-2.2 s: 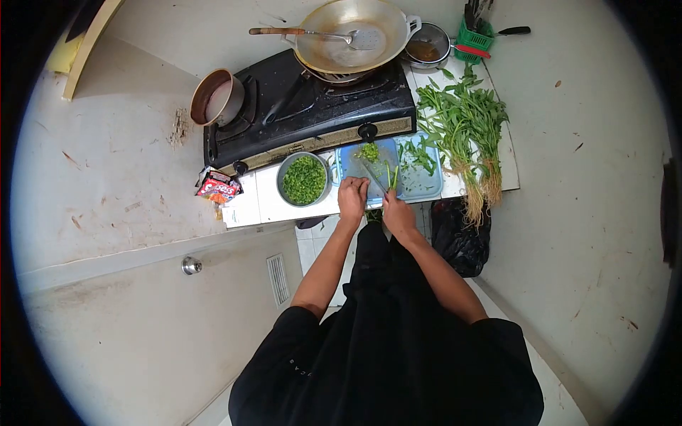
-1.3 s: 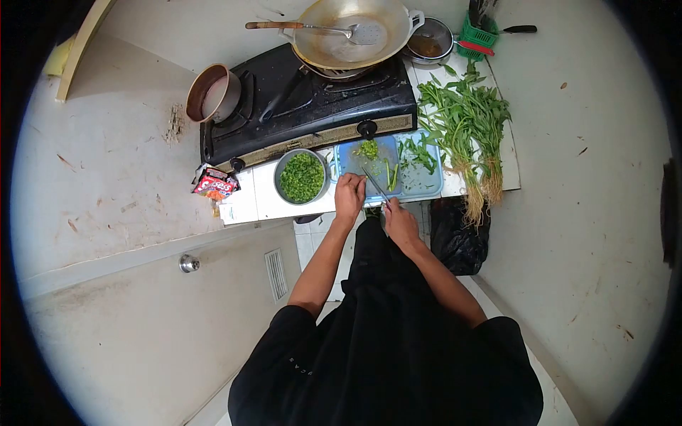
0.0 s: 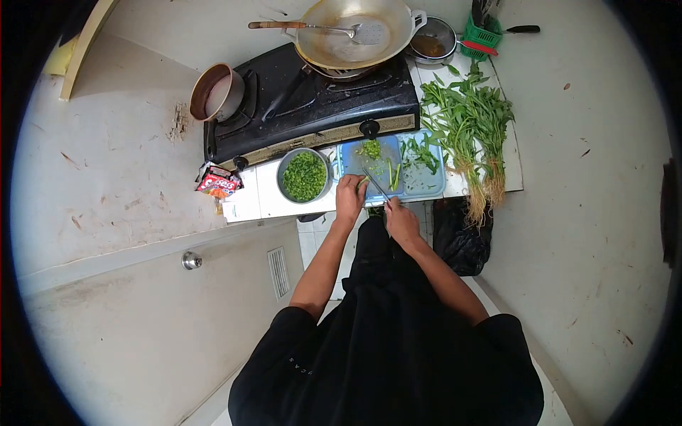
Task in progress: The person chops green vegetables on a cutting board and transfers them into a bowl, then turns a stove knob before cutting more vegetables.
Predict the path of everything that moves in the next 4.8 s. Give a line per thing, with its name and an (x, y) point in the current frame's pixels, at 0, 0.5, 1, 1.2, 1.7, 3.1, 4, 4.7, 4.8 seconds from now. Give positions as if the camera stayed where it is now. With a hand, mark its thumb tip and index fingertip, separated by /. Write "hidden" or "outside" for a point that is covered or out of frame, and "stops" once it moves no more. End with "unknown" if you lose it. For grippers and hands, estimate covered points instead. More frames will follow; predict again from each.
right hand: (386, 204)/(393, 204) (378, 194)/(384, 193) (385, 208)/(391, 205) (386, 208)/(392, 205) (380, 198)/(385, 196) (380, 194)/(385, 192) (378, 196)/(385, 194) (381, 205)/(388, 202) (382, 204)/(388, 201)

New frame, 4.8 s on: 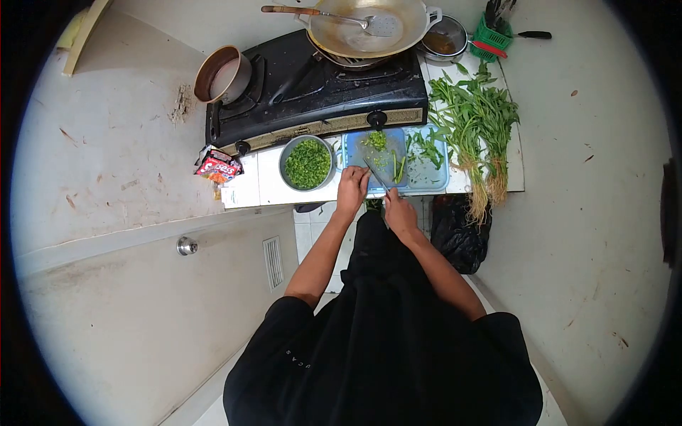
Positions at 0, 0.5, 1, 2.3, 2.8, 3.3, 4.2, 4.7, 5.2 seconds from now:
kitchen knife: (379, 180) (374, 169) (382, 181) (378, 177) (377, 181) (369, 170) (366, 171) (375, 183) (368, 171)
right hand: (386, 196)/(391, 194) (380, 182)/(386, 180) (388, 197)/(394, 194) (384, 194)/(391, 190) (385, 197)/(392, 192) (375, 185)/(382, 181) (371, 183)/(378, 181) (381, 199)/(387, 194) (373, 185)/(380, 181)

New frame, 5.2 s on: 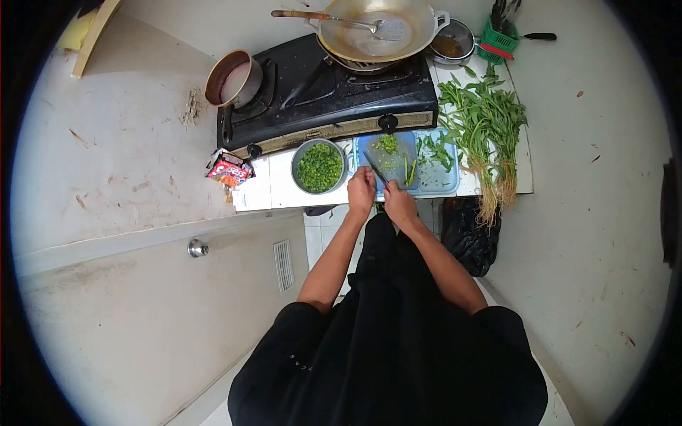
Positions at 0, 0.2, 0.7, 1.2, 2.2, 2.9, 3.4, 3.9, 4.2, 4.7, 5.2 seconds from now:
kitchen knife: (379, 174) (395, 177) (427, 184) (432, 188) (425, 193) (426, 193) (425, 193) (426, 193) (425, 192) (414, 191) (401, 152)
green vegetable stems: (410, 173) (410, 173) (410, 173) (410, 173) (413, 168) (412, 165) (412, 165) (409, 166) (409, 163) (378, 162) (373, 169)
left hand: (370, 175)/(368, 167) (370, 163)/(369, 159) (384, 170)/(374, 164) (403, 163)/(395, 158) (416, 174)/(407, 168) (414, 169)/(404, 167) (410, 168)/(407, 165) (412, 168)/(407, 166) (413, 163)/(406, 162) (380, 164)/(375, 162) (372, 174)/(368, 172)
right hand: (384, 188)/(391, 184) (397, 193)/(404, 190) (427, 201)/(434, 197) (432, 206)/(439, 203) (425, 208)/(431, 207) (427, 208)/(433, 206) (427, 209)/(432, 209) (426, 210)/(432, 210) (427, 210)/(433, 210) (423, 200)/(430, 197) (410, 157)/(417, 155)

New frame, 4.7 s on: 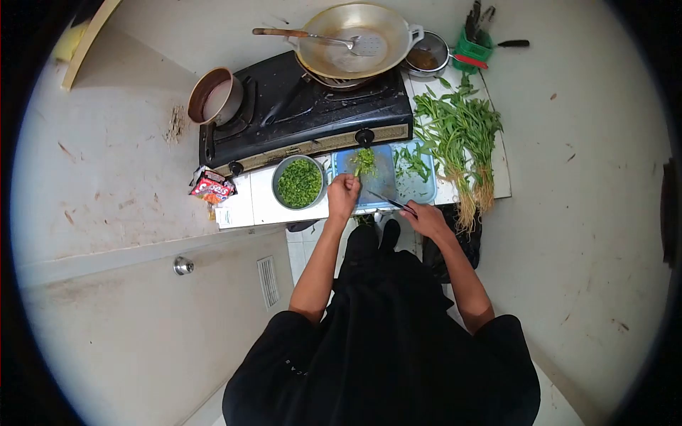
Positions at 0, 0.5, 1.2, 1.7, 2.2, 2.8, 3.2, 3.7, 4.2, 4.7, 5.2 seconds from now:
kitchen knife: (392, 202) (378, 165) (370, 178) (377, 178) (377, 173) (376, 180) (375, 180) (373, 181) (374, 185) (374, 174) (371, 172)
left hand: (358, 178)/(353, 176) (351, 188)/(347, 186) (348, 188)/(346, 189) (348, 178)/(347, 176) (349, 175)/(346, 171) (347, 169)/(345, 168) (344, 169)/(342, 168) (343, 171)/(340, 168) (346, 169)/(343, 168) stops
right hand: (402, 210)/(409, 207) (388, 169)/(394, 167) (379, 183)/(386, 181) (385, 185)/(392, 183) (387, 184)/(392, 181) (385, 189)/(391, 187) (383, 189)/(390, 187) (384, 189)/(391, 189) (385, 193)/(391, 192) (384, 184)/(391, 184) (382, 179)/(389, 178)

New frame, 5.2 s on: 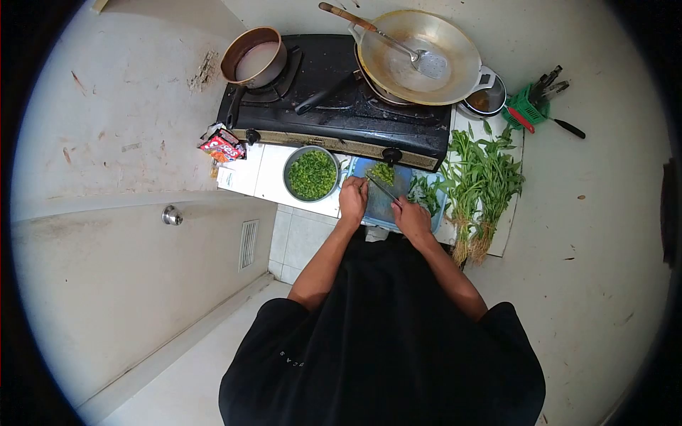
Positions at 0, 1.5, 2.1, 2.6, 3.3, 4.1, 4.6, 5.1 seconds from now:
right hand: (394, 203)/(400, 203) (382, 195)/(389, 194) (388, 206)/(395, 207) (386, 197)/(393, 196) (386, 203)/(392, 202) (385, 205)/(393, 205) (381, 198)/(389, 197) (389, 208)/(396, 207)

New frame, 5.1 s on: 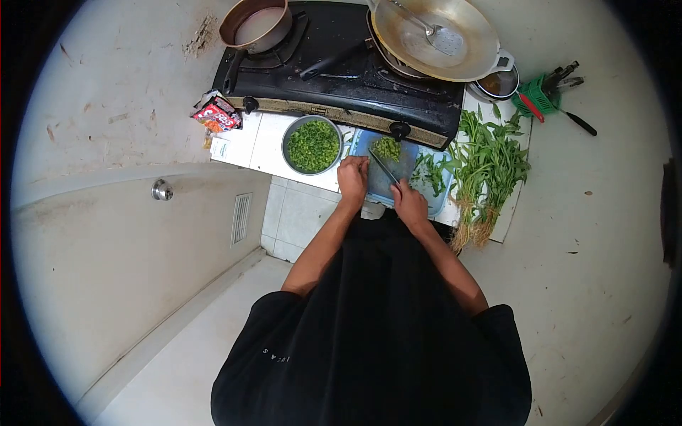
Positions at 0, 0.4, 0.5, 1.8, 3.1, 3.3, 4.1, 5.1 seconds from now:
right hand: (393, 185)/(401, 184) (391, 187)/(399, 187) (391, 186)/(398, 186) (383, 179)/(391, 177) (380, 174)/(388, 172) (387, 177)/(393, 176) (388, 184)/(395, 183) (381, 179)/(388, 177)

